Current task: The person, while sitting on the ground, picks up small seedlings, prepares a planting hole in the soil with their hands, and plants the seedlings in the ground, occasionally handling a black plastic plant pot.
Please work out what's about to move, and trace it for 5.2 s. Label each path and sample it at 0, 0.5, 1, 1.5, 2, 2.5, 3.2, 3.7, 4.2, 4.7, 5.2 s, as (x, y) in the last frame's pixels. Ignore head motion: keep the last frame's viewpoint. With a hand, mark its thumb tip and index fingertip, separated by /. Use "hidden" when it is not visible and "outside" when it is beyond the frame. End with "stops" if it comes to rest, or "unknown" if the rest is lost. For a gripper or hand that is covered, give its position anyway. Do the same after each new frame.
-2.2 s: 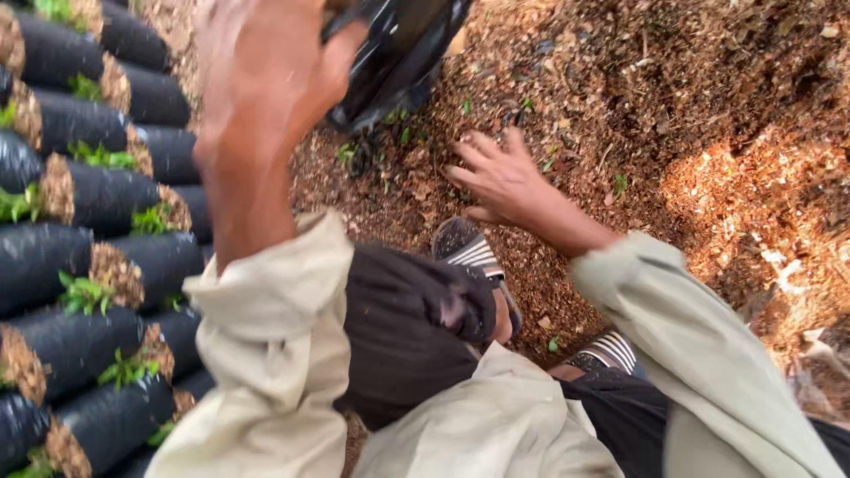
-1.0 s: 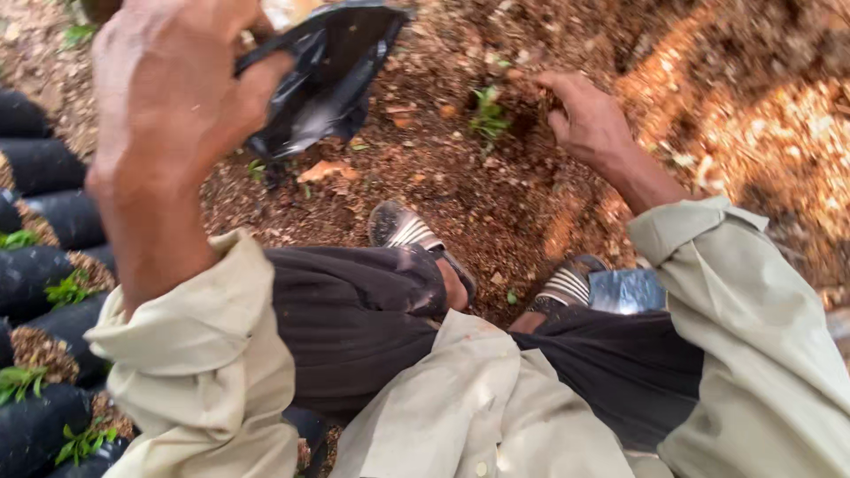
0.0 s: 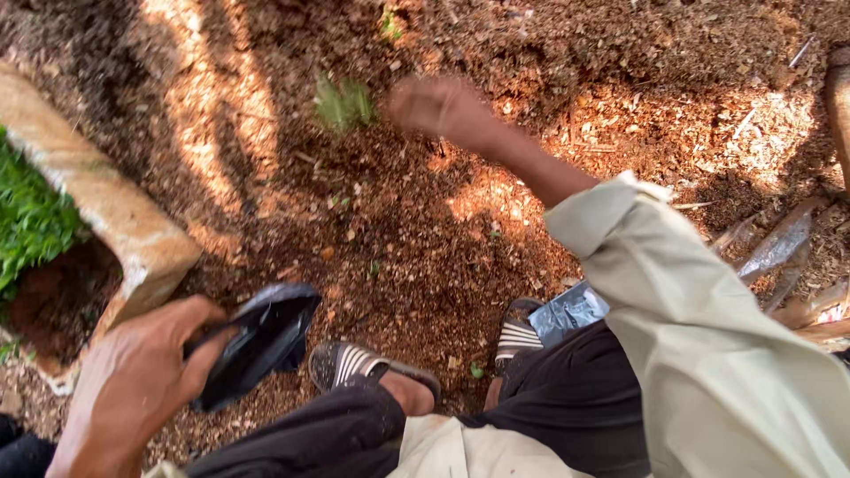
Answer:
black plastic planting bag: (259, 343) (241, 341) (250, 315) (248, 327) (257, 331) (249, 343) (269, 334) (281, 324) (279, 319) (270, 324) (279, 336)
loose leafy green sprig: (343, 104) hidden hidden hidden hidden hidden hidden hidden hidden hidden outside
small green sprig: (389, 24) (389, 24) (389, 24) (389, 24) (389, 24) (389, 24) (389, 24) (389, 24) (461, 246) (458, 235) hidden
left hand: (224, 340)/(214, 327) (199, 352)/(190, 332) (220, 322)/(210, 303) (215, 335)/(205, 317) (216, 334)/(211, 320) (217, 341)/(201, 324) (235, 335)/(223, 319) (248, 324)/(232, 307) (248, 323)/(235, 295) (237, 325)/(228, 303) (241, 333)/(231, 326)
right hand: (419, 121)/(414, 115) (545, 40)/(594, 0) (407, 190)/(399, 154) (336, 79)/(370, 30) (399, 226)/(362, 195) (454, 203)/(442, 154) (468, 184)/(472, 181) (481, 242)/(497, 199) (475, 204)/(483, 183) (472, 187)/(468, 176) (513, 201)/(529, 190)

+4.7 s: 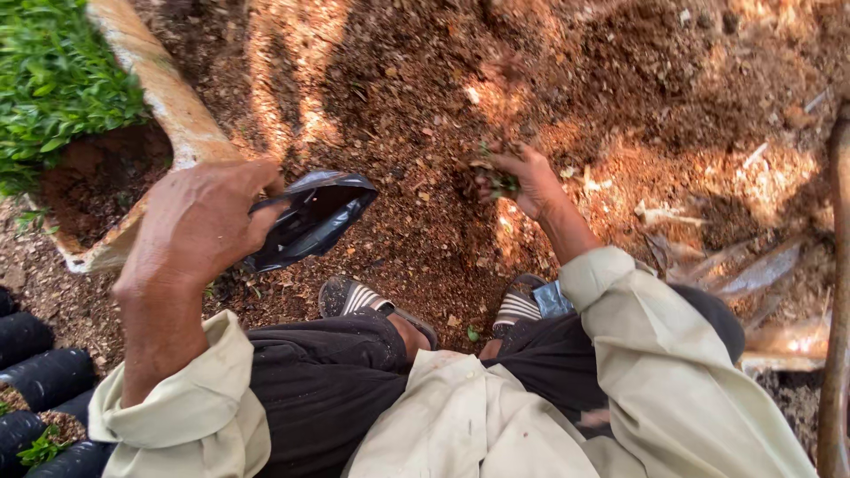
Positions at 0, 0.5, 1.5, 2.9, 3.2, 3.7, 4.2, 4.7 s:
black plastic planting bag: (312, 219) (321, 230) (345, 235) (441, 273) (423, 250) (439, 251) (444, 271) (433, 264)
left hand: (282, 211)/(277, 189) (286, 219)/(278, 210) (319, 234)/(313, 217) (431, 246)/(432, 244) (396, 235)/(395, 238) (423, 247)/(415, 234) (418, 240)/(413, 234) (418, 250)/(414, 244)
right hand: (504, 153)/(498, 145) (536, 177)/(550, 172) (465, 218)/(451, 185) (443, 259)/(446, 254) (455, 219)/(448, 198) (481, 236)/(501, 201) (452, 231)/(476, 202) (447, 281)/(440, 260)

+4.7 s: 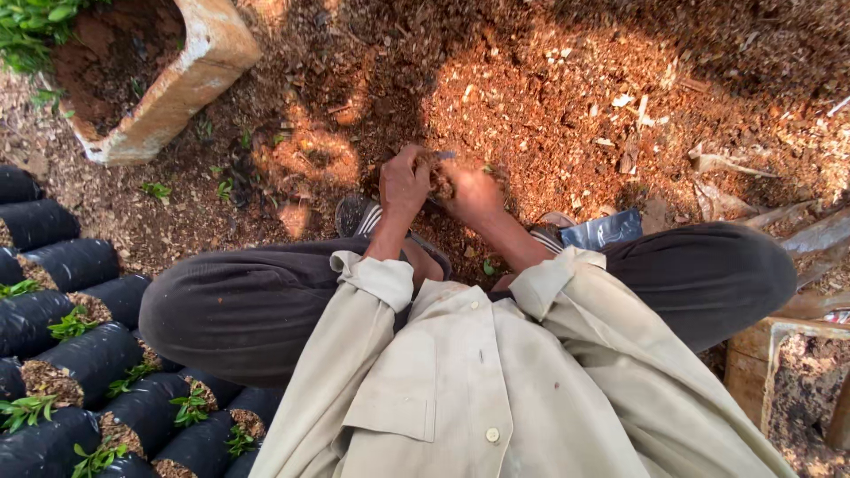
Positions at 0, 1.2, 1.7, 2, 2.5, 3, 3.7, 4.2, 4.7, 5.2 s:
black plastic planting bag: (440, 179) (444, 170) (439, 174) (437, 192) (433, 193) (448, 199) (450, 190) (439, 168) (442, 161) (434, 170)
left hand: (425, 161)/(422, 154) (420, 164)/(414, 153) (426, 149)/(421, 138) (425, 153)/(421, 143) (421, 167)/(418, 155) (427, 191)/(438, 180) (414, 189)/(421, 179) (420, 155)/(412, 142) (413, 151)/(416, 148) (422, 149)/(418, 145)
right hand: (452, 199)/(447, 176) (510, 119)/(460, 75) (468, 148)/(474, 114) (442, 167)/(455, 128) (461, 187)/(447, 174) (419, 148)/(410, 131) (481, 163)/(469, 144) (469, 165)/(459, 137) (443, 182)/(438, 178) (452, 157)/(450, 142)

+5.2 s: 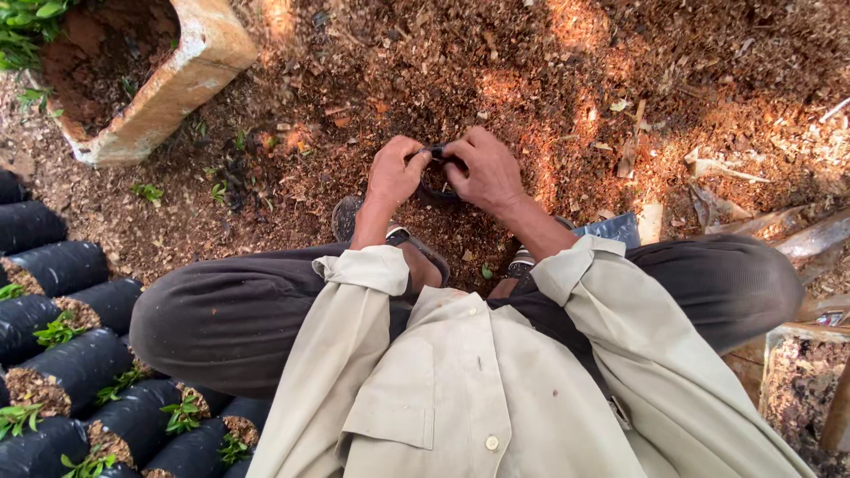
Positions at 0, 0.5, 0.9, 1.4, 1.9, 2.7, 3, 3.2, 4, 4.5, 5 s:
black plastic planting bag: (438, 175) (451, 168) (446, 162) (440, 164) (449, 157) (443, 167) (446, 162) (448, 161) (453, 164) (450, 171) (447, 155)
left hand: (427, 154)/(422, 150) (431, 167)/(412, 134) (413, 166)/(407, 159) (412, 149)/(409, 145) (429, 155)/(404, 144) (421, 143)/(417, 136) (430, 143)/(425, 141) (424, 148)/(420, 130) (434, 150)/(424, 135) (435, 143)/(434, 135) (424, 149)/(420, 140)
right hand: (458, 162)/(455, 147) (501, 127)/(528, 96) (482, 148)/(485, 111) (472, 167)/(476, 127) (500, 149)/(498, 104) (450, 151)/(456, 117) (459, 177)/(452, 165) (471, 179)/(476, 144) (482, 167)/(471, 142) (466, 170)/(456, 156) (472, 144)/(464, 128)

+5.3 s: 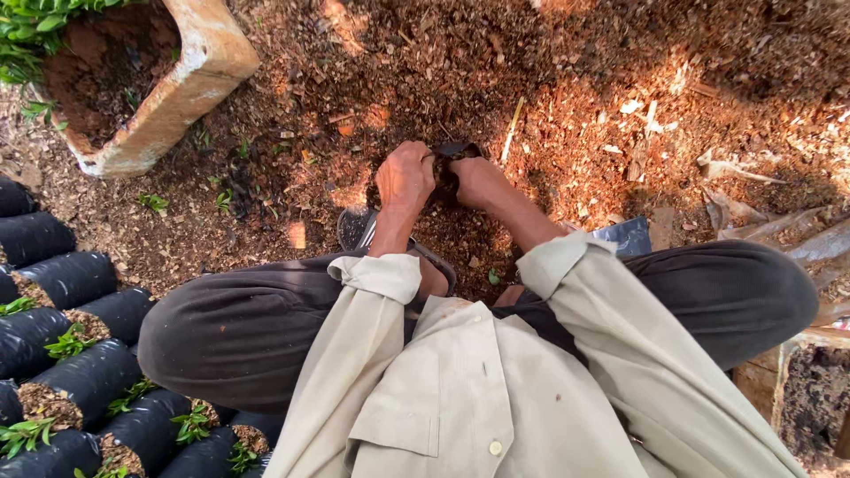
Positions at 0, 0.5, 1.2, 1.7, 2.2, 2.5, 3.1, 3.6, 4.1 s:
black plastic planting bag: (452, 170) (454, 170) (453, 172) (452, 166) (449, 160) (450, 165) (450, 171) (422, 167) (387, 162)
thin pale stick: (511, 130) (511, 130) (479, 84) (505, 90) stops
left hand: (429, 153)/(426, 151) (447, 208)/(450, 201) (427, 163)/(421, 144) (428, 171)/(417, 156) (424, 173)/(414, 164) (427, 169)/(416, 161) (439, 171)/(431, 171) (427, 145)/(409, 96) outside
right hand: (460, 186)/(452, 177) (508, 197)/(495, 159) (486, 124)/(483, 118) (461, 194)/(440, 180) (455, 190)/(448, 167) (462, 172)/(443, 159) (508, 165)/(504, 148) (493, 101)/(428, 92) (417, 141)/(420, 110)

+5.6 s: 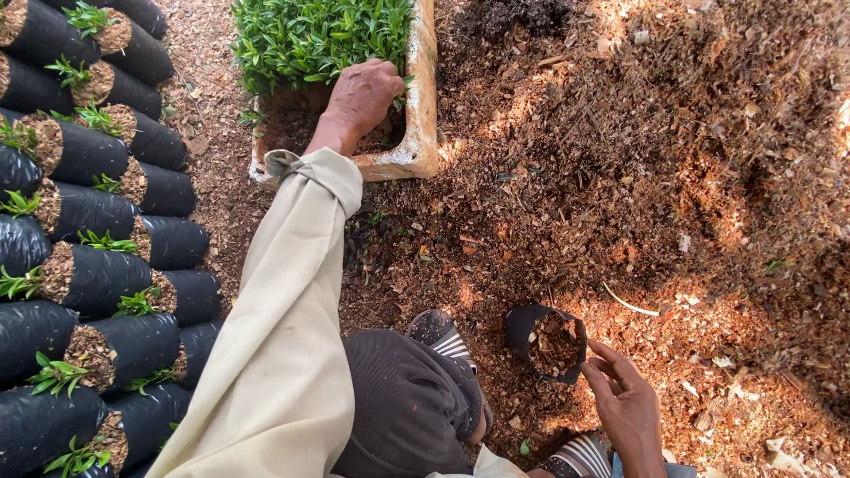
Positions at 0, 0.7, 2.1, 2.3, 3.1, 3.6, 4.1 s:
clump of green seedlings: hidden (363, 125) (457, 272) (467, 282) (475, 284) (496, 286) (496, 283)
small clump of green seedlings: hidden hidden hidden hidden hidden (459, 272) (445, 261)
left hand: (388, 85)/(397, 91) (356, 125)/(359, 121) (457, 302)/(438, 279) (461, 307)/(448, 285) (466, 310)/(463, 289) (459, 296)/(462, 287) (478, 306)/(475, 284)
right hand: (588, 371)/(593, 349) (585, 370)/(588, 348) (487, 322)/(494, 303) (471, 321)/(489, 293) (481, 319)/(492, 310) (483, 318)/(488, 301) (488, 314)/(490, 296)

